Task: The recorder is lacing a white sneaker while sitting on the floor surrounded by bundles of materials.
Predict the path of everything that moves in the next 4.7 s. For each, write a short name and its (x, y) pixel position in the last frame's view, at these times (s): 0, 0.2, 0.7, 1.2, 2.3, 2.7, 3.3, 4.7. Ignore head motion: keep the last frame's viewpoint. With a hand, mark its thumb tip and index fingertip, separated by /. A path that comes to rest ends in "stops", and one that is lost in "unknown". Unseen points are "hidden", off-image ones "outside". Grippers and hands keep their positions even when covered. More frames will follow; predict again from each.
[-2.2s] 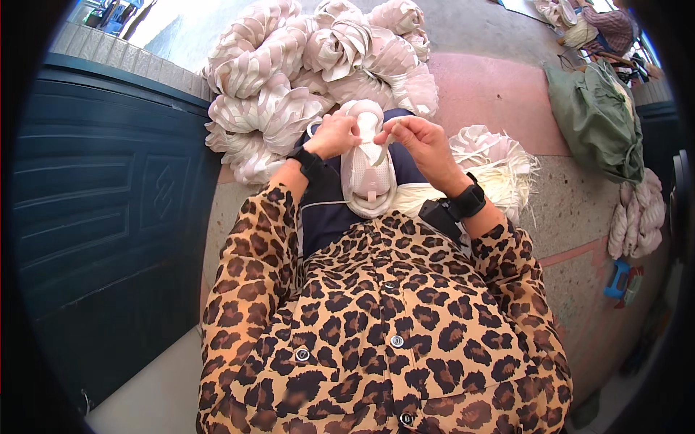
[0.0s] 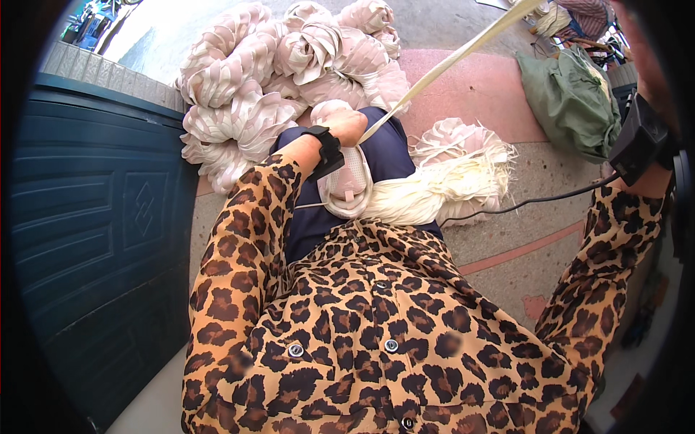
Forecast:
cream flat shoelace: (434, 74) (396, 70) (412, 76) (352, 134) (336, 142) (338, 143) (342, 145) (361, 135)
left hand: (352, 135)/(351, 133) (359, 132)/(357, 130) (344, 112)/(346, 108) (160, 123)/(158, 139) (314, 155)/(315, 158) (320, 152)/(317, 155) (325, 163)/(323, 159) (320, 130)/(319, 121)

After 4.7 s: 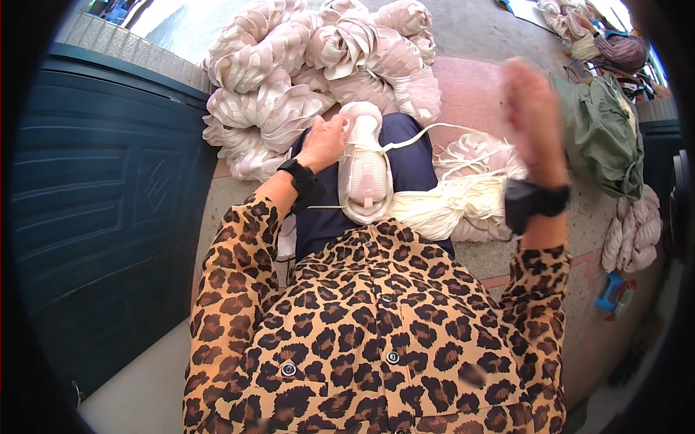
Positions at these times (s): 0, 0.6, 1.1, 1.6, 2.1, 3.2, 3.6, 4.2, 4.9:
cream flat shoelace: (386, 146) (380, 150) (420, 132) (373, 147) (365, 158) (367, 156) (370, 157) stops
left hand: (345, 133)/(345, 123) (342, 145)/(345, 132) (345, 147)/(342, 146) (228, 92)/(228, 104) (299, 134)/(305, 152) (350, 163)/(342, 163) (349, 170)/(347, 166) (370, 154)/(367, 152) (357, 170)/(355, 168)
right hand: (506, 84)/(497, 89) (362, 164)/(366, 164) unknown

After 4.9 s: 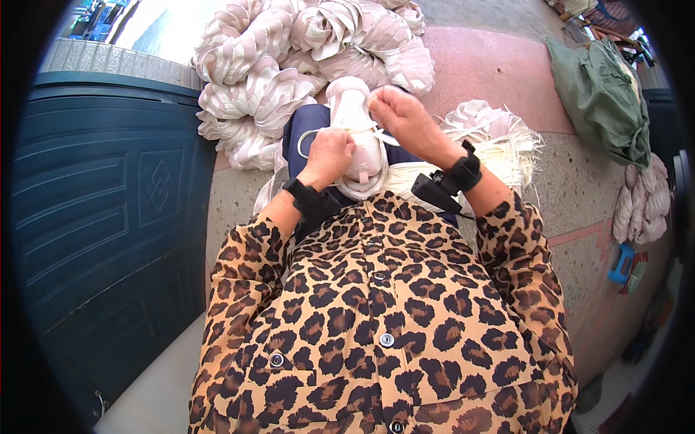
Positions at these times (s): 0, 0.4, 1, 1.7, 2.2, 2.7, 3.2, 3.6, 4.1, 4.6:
cream flat shoelace: (364, 130) (370, 128) (373, 134) (357, 130) (352, 130) (359, 125) (344, 131) (337, 135) (322, 140) (336, 143)
left hand: (348, 145)/(347, 144) (350, 144)/(353, 134) (367, 151)/(367, 134) (356, 156)/(353, 154) (338, 135)/(338, 121) (345, 143)/(355, 118) (297, 111)/(303, 106) (273, 120)/(279, 109) (127, 145)/(133, 119) (288, 124)/(286, 116)
right hand: (369, 105)/(375, 112) (374, 143)/(370, 132) (379, 133)/(379, 130) (369, 137)/(369, 135) (366, 137)/(362, 127) (368, 135)/(363, 128) (385, 118)/(381, 117) (386, 124)/(375, 118) (379, 120)/(375, 117) (384, 146)/(390, 147)

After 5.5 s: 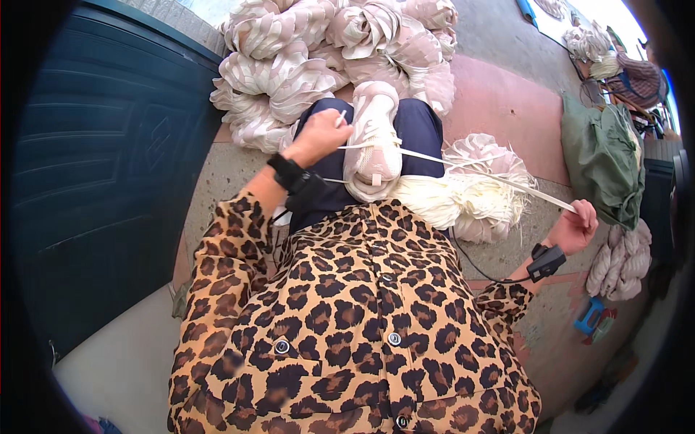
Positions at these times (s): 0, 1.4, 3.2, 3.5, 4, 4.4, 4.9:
cream flat shoelace: (391, 150) (374, 140) (404, 146) (367, 143) (366, 140) (425, 137) (414, 118)
left hand: (345, 123)/(339, 122) (345, 148)/(343, 148) (345, 141)/(354, 121) (349, 131)/(348, 113) (345, 124)/(345, 108) (393, 139)/(399, 129) (389, 155)/(402, 152)
right hand: (596, 223)/(588, 231) (405, 153)/(403, 153) (542, 110)/(529, 103) (378, 158)/(378, 160) (379, 161)/(380, 162) (563, 124)/(557, 130) (492, 87)/(481, 99)

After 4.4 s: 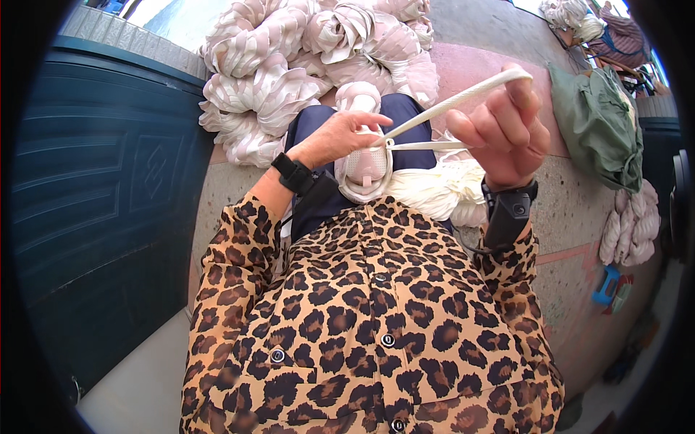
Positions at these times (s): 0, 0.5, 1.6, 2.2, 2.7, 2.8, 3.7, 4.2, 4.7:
cream flat shoelace: (402, 132) (406, 117) (376, 148) (368, 148) (364, 147) (364, 146) (363, 144) (365, 144) (372, 141)
left hand: (376, 138)/(381, 128) (376, 154)/(389, 149) (334, 150)/(339, 152) (326, 156)/(326, 157) (332, 161)/(329, 161) (336, 162)/(334, 160) (344, 165)/(340, 159) (341, 156)/(341, 145) (344, 140)/(343, 138)
right hand: (536, 96)/(531, 104) (455, 71)/(446, 86) (400, 155)/(399, 158) (400, 151)/(398, 155) (397, 158)/(397, 158) (395, 158)/(394, 158) stops

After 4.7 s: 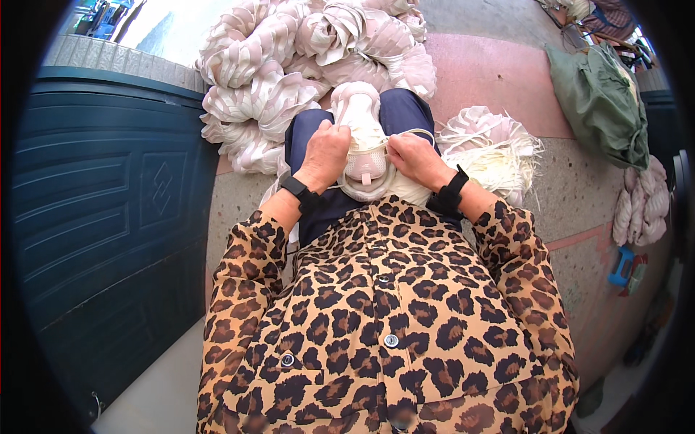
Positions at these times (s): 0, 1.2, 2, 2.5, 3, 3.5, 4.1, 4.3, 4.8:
cream flat shoelace: (368, 142) (359, 144) (333, 163) (333, 163) (333, 163) (333, 163) hidden hidden hidden
white and pink sneaker upper: (274, 200) (274, 200) (274, 200) (243, 132) (311, 117) (313, 133) (371, 126) (348, 102) (359, 140)
white and pink sneaker upper: hidden hidden hidden (245, 227) (245, 209) (246, 194) (240, 183) stops
cream flat shoelace: hidden hidden hidden (459, 140) (405, 149) (411, 148) (423, 153) (427, 155) (432, 166)
left hand: (344, 141)/(343, 140) (347, 113)/(344, 114) (243, 214)/(239, 217) (199, 104)/(196, 95) (261, 117)/(263, 110) (270, 174)/(272, 177) (353, 187)/(354, 166) (342, 167)/(337, 152) (351, 208)/(357, 177)
right hand: (392, 156)/(396, 151) (382, 98)/(384, 95) (419, 162)/(418, 160) (479, 73)/(460, 54) (297, 167)/(301, 150) (310, 168)/(317, 154) (415, 114)/(405, 124) (461, 118)/(445, 117) (397, 165)/(382, 170)

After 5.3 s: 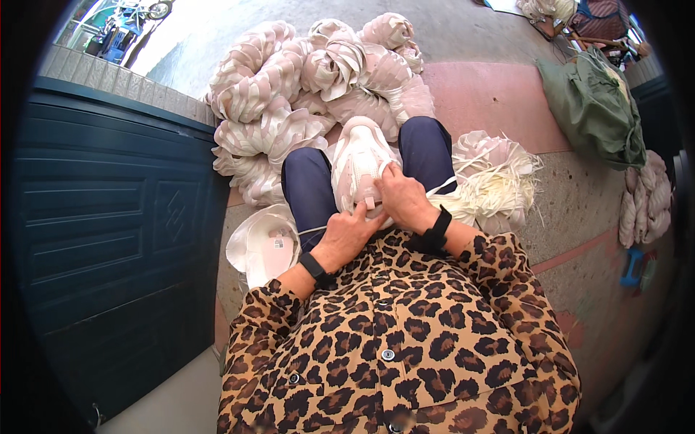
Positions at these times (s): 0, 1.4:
cream flat shoelace: (437, 189) (391, 169)
left hand: (366, 222)/(387, 205) (363, 213)/(349, 204)

